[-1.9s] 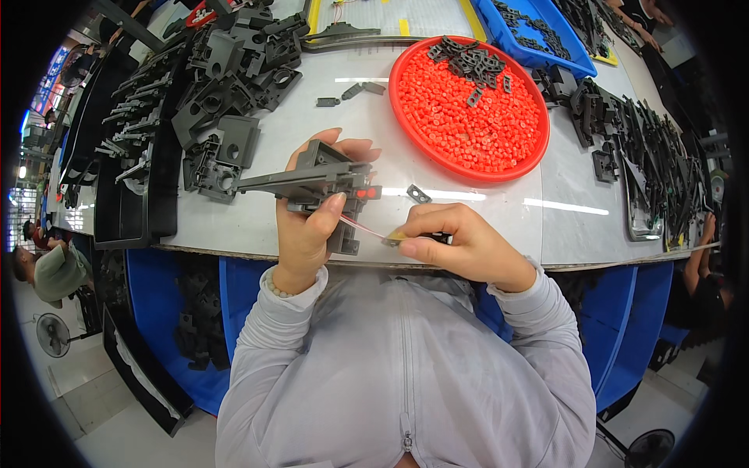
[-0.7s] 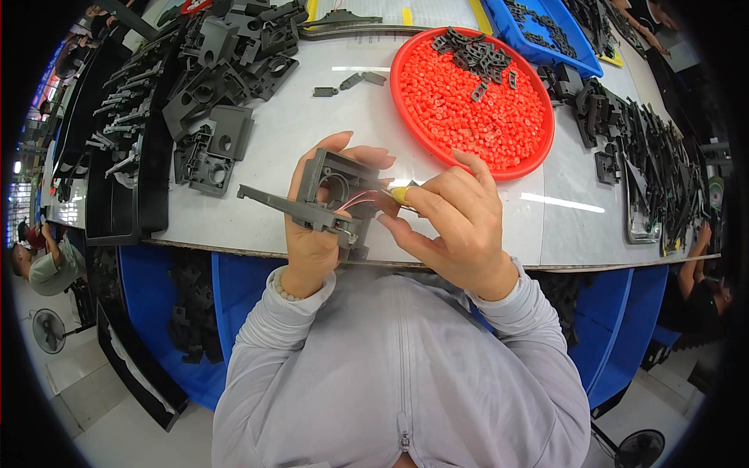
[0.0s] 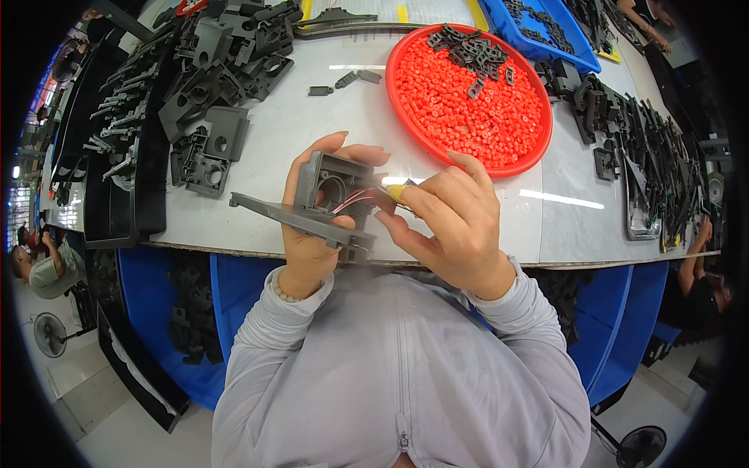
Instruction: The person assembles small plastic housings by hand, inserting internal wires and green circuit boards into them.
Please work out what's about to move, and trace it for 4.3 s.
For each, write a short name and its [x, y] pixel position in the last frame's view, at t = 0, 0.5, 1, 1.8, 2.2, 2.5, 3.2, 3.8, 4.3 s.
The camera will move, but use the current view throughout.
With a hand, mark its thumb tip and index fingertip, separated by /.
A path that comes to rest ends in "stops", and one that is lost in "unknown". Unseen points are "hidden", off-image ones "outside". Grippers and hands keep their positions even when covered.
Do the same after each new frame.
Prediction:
dark gray plastic housing with long arm: [332, 199] [333, 201] [333, 213] [339, 211] [337, 203] [333, 204] [340, 183] [348, 198] [343, 197]
round green circuit board with wires: hidden [437, 223] [434, 224] [426, 215] [415, 221] [408, 224] [369, 259] [349, 186] [347, 189]
left hand: [355, 223]/[339, 130] [355, 225]/[341, 131] [351, 247]/[343, 139] [353, 241]/[348, 140] [351, 221]/[346, 137] [339, 229]/[345, 133] [343, 202]/[351, 131] [330, 229]/[376, 155] [336, 224]/[375, 153]
right hand: [392, 214]/[401, 197] [393, 213]/[399, 190] [388, 216]/[398, 192] [389, 211]/[398, 191] [409, 191]/[403, 164] [416, 202]/[397, 202] [386, 268]/[377, 244] [371, 196]/[381, 192] [370, 207]/[369, 188]

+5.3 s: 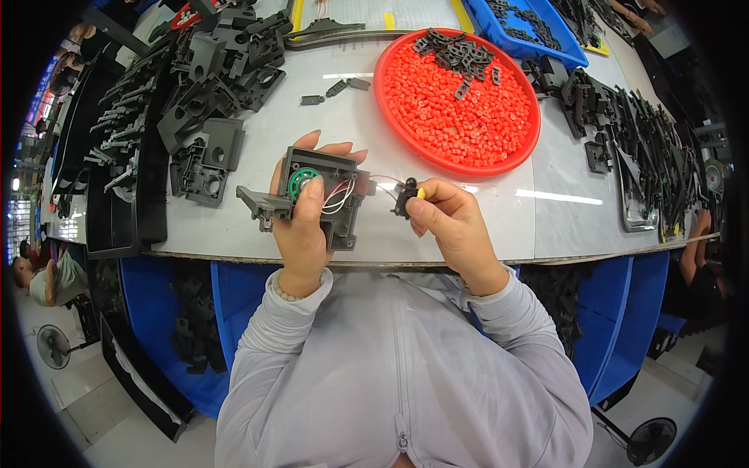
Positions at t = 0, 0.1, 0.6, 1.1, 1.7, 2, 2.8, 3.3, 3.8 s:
dark gray plastic housing with long arm: [321, 197] [322, 198] [331, 203] [330, 204] [315, 198] [315, 201] [327, 197] [331, 196] [336, 193]
round green circuit board with wires: [303, 183] [305, 184] [327, 192] [321, 194] [307, 189] [308, 191] [317, 186] [319, 185] [319, 176]
left hand: [317, 177]/[317, 134] [318, 178]/[320, 136] [336, 184]/[332, 144] [330, 185]/[331, 154] [312, 181]/[308, 146] [317, 182]/[306, 149] [326, 178]/[321, 148] [326, 179]/[323, 144] [327, 168]/[335, 142]
right hand: [407, 204]/[407, 205] [393, 215]/[395, 217] [368, 224]/[377, 234] [364, 225]/[351, 203] [371, 236]/[348, 193] [358, 258]/[329, 206] [389, 222]/[362, 188] [391, 214]/[370, 187] [586, 158]/[600, 152]

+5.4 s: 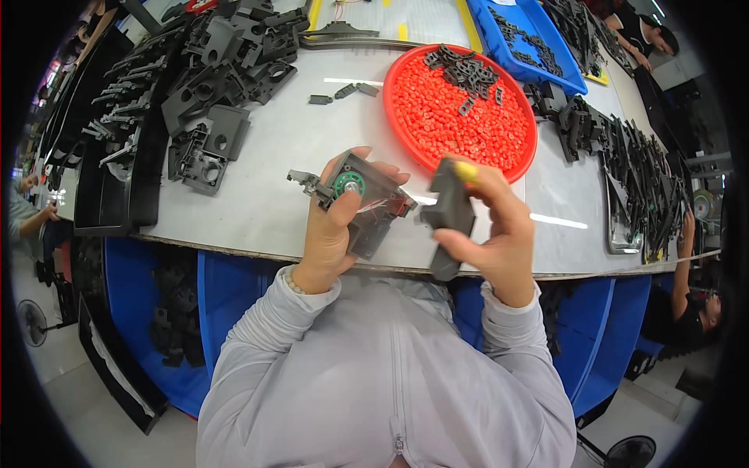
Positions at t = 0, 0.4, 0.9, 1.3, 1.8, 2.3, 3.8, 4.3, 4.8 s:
dark gray plastic housing with long arm: [363, 202] [337, 194] [339, 198] [343, 203] [327, 200] [322, 202] [81, 196] [129, 165] [130, 163]
dark gray plastic cover plate: [449, 216] [365, 213] [360, 217] [353, 200] [345, 199] [343, 199] [81, 193] hidden hidden
left hand: [348, 190]/[368, 150] [289, 221]/[367, 150] [307, 224]/[367, 157] [266, 197]/[349, 150] [254, 195]/[338, 152] [302, 184]/[331, 134] [78, 189]/[70, 188] [121, 163]/[115, 156] [127, 174]/[121, 165]
right hand: [450, 231]/[474, 166] [374, 237]/[373, 166] [364, 241]/[363, 171] [361, 270]/[392, 164] [351, 266]/[376, 169] [366, 213]/[364, 176] [381, 210]/[387, 163] [406, 202]/[413, 158] [384, 55]/[377, 38]

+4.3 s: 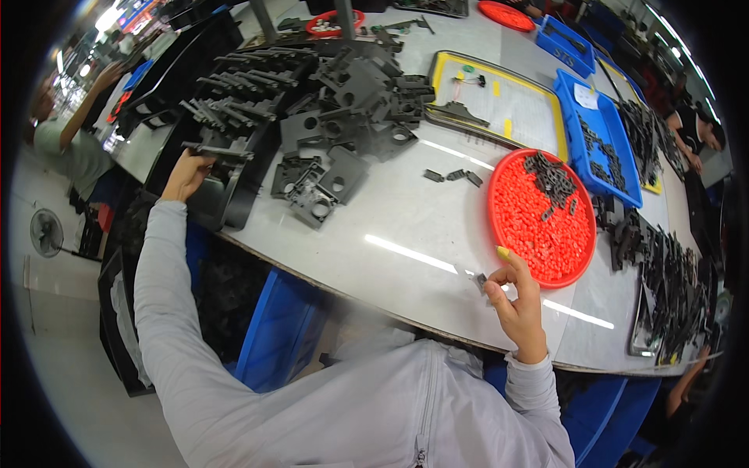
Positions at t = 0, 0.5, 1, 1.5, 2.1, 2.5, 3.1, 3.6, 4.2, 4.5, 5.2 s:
long gray plastic arm with wired boards: [458, 113] [458, 113] [455, 104] [545, 42] [417, 215] [431, 228] [445, 263] [413, 260] [421, 279] [431, 285] [412, 262]
dark gray plastic housing with round hole: [337, 129] [337, 129] [337, 129] [339, 125] [380, 231] [379, 235] [347, 224] [387, 261] [403, 270] [409, 279] [403, 280]
left hand: [210, 157]/[205, 147] [214, 170]/[209, 158] [260, 167]/[254, 157] [339, 127]/[331, 106] [394, 200]/[396, 184] [406, 279]/[384, 184] [380, 265]/[356, 179] [407, 313]/[406, 217] [425, 314]/[424, 267] [430, 322]/[432, 278] [424, 307]/[432, 264]
right hand: [484, 285]/[498, 250] [489, 151]/[485, 133] [468, 110]/[468, 103] [559, 61]/[548, 55] [447, 232]/[435, 225] [450, 245]/[431, 242] [456, 286]/[453, 267] [433, 280]/[437, 260] [444, 295]/[447, 277] [450, 301]/[454, 281] [438, 276]/[441, 262]

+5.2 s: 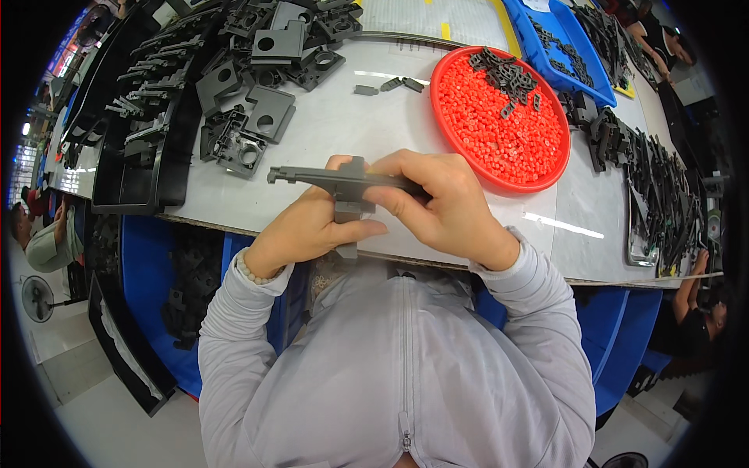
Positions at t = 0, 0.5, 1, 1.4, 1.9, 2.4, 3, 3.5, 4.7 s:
long gray plastic arm with wired boards: [349, 184] [281, 204] [319, 178] [340, 163] [347, 161] [351, 159] [355, 156] [354, 153] hidden
dark gray plastic housing with round hole: [349, 208] [304, 185] [367, 203] [377, 195] [380, 196] [381, 195] [383, 194] [383, 192] hidden
left hand: [377, 235]/[378, 183] [297, 254]/[324, 125] [301, 235]/[392, 161] [327, 210]/[400, 158] [338, 207]/[403, 160] unknown
right hand: [378, 193]/[378, 175] [488, 197]/[487, 183] [525, 156]/[525, 150] [510, 148]/[507, 144] [505, 143]/[503, 138] [503, 138]/[502, 135] [503, 148]/[505, 138] [511, 148]/[502, 139] [478, 219]/[481, 213]

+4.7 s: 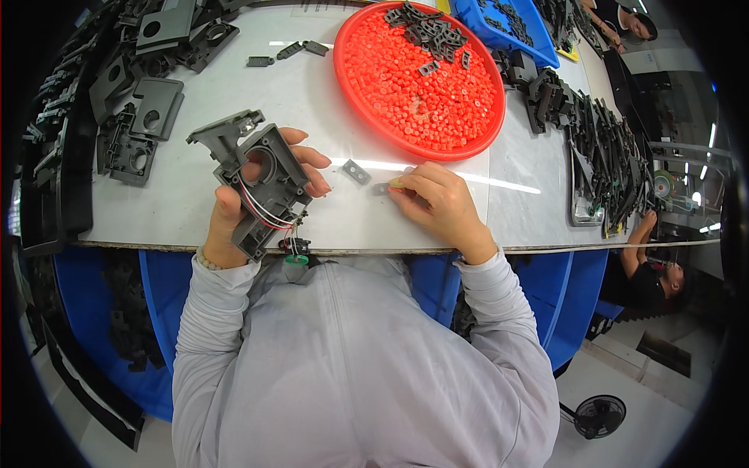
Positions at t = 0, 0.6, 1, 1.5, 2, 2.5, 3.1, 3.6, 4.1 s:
right hand: [400, 193]/[402, 186] [389, 197]/[394, 189] [389, 201]/[391, 188] [430, 115]/[428, 109] [435, 112]/[426, 100] [416, 127]/[418, 115] [372, 179]/[370, 170] [364, 174]/[363, 164] [369, 184]/[367, 171]

